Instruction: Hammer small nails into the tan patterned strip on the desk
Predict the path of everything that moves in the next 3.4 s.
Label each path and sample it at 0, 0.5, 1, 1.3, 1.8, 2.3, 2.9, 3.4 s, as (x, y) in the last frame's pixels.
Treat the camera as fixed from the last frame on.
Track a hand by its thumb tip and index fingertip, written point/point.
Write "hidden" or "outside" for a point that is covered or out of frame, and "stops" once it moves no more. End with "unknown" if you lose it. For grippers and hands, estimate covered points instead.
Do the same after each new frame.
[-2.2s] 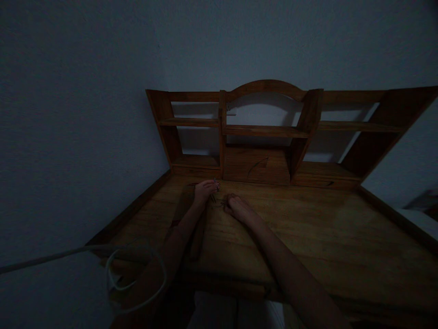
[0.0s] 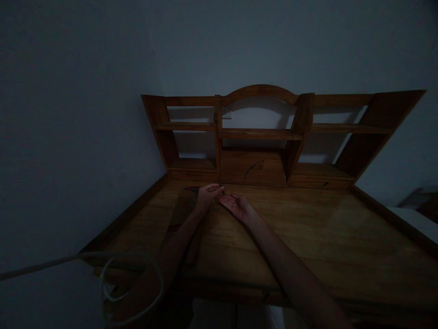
left hand: (225, 189)/(221, 186) (225, 189)/(221, 186) (225, 189)/(224, 186) (225, 189)/(222, 186) (224, 188)/(220, 187) (220, 186)/(215, 185) (215, 184)/(211, 183) (216, 185)/(212, 185)
right hand: (231, 195)/(224, 192) (231, 193)/(223, 193) (232, 192)/(225, 190) (232, 193)/(223, 193) (231, 191)/(223, 194) (227, 192)/(223, 192) (214, 210)/(214, 205) (218, 209)/(213, 209)

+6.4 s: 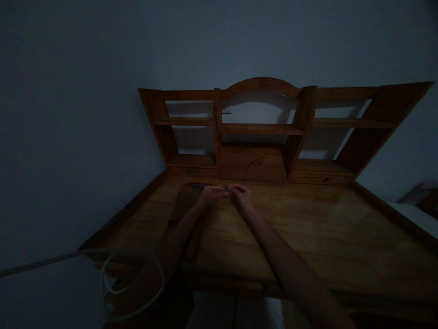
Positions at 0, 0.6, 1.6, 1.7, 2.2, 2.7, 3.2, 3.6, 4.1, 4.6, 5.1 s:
bunch of small nails: (226, 190) (215, 183) (222, 189) (223, 189) (226, 192) (226, 193) (226, 194) (226, 194) (226, 193) (225, 192) (212, 183)
left hand: (227, 195)/(225, 191) (218, 184)/(216, 181) (224, 190)/(220, 187) (224, 190)/(220, 187) (227, 194)/(224, 190) (226, 195)/(226, 193) (226, 195)/(226, 193) (227, 196)/(226, 193) (225, 194)/(227, 193) (226, 192)/(225, 191) (212, 178)/(212, 178)
right hand: (230, 187)/(229, 186) (225, 203)/(226, 196) (229, 192)/(226, 192) (228, 190)/(226, 191) (231, 184)/(230, 187) (228, 188)/(229, 188) (228, 189)/(228, 189) (227, 189)/(228, 188) (228, 188)/(227, 188) (232, 184)/(227, 185) (211, 208)/(205, 200)

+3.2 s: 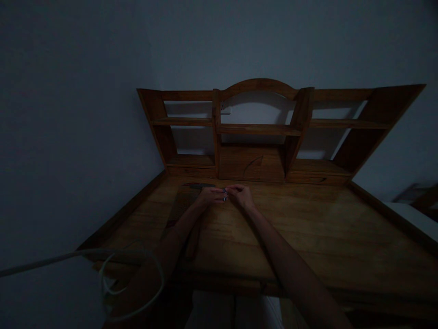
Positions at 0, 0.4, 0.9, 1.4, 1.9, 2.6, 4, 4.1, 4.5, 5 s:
bunch of small nails: (225, 194) (225, 194) (225, 193) (224, 192) (211, 183) (210, 182) (210, 182) (209, 182) (209, 182) (219, 186)
left hand: (225, 195)/(225, 193) (225, 195)/(225, 193) (224, 194)/(225, 193) (225, 192)/(224, 191) (211, 178)/(210, 178) (211, 179)/(211, 179) (210, 180)/(210, 179) (210, 180)/(210, 179) (211, 180)/(210, 179) (220, 184)/(219, 183)
right hand: (227, 189)/(227, 189) (226, 189)/(226, 188) (227, 188)/(226, 188) (230, 184)/(225, 185) (210, 208)/(203, 200) (210, 202)/(211, 204) (212, 207)/(209, 206) (211, 208)/(208, 207) (216, 206)/(211, 207) (225, 187)/(225, 187)

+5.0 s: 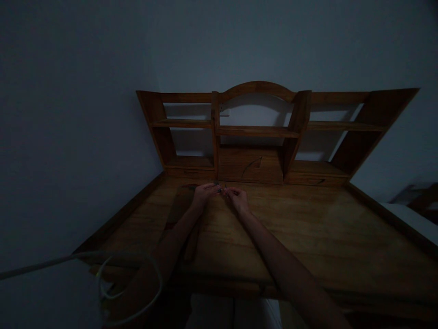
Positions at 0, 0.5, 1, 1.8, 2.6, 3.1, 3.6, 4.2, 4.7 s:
right hand: (224, 188)/(224, 188) (227, 186)/(225, 188) (224, 188)/(227, 189) (225, 188)/(225, 191) (224, 191)/(220, 192) (227, 194)/(221, 187) (224, 199)/(222, 200) (230, 196)/(228, 192) (233, 198)/(231, 195)

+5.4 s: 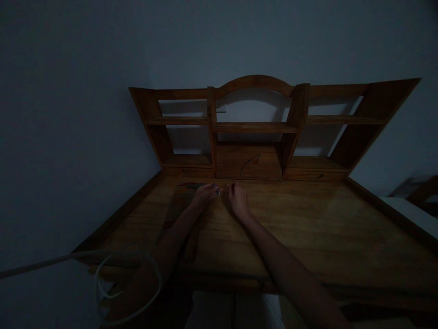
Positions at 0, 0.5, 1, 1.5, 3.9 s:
bunch of small nails: (218, 190) (217, 186) (214, 183) (210, 182) (204, 183)
left hand: (219, 187)/(217, 186) (218, 185)/(218, 183) (216, 184)/(216, 180) (212, 180)/(210, 180) (202, 179)/(205, 180)
right hand: (231, 188)/(229, 187) (225, 188)/(222, 189) (223, 187)/(219, 189) (228, 187)/(224, 189) (229, 189)/(227, 191)

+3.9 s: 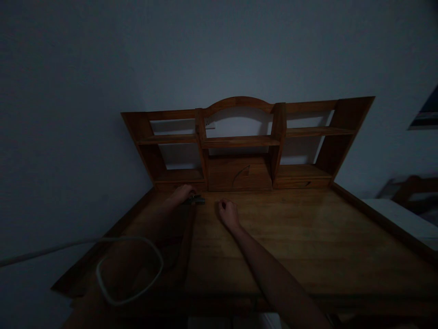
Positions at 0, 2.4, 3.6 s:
wooden-handled hammer: (187, 240) (325, 229) (304, 226)
tan patterned strip: (168, 236) hidden (244, 243)
right hand: (221, 203)/(218, 205) (324, 263)/(325, 266) (302, 244)/(305, 239)

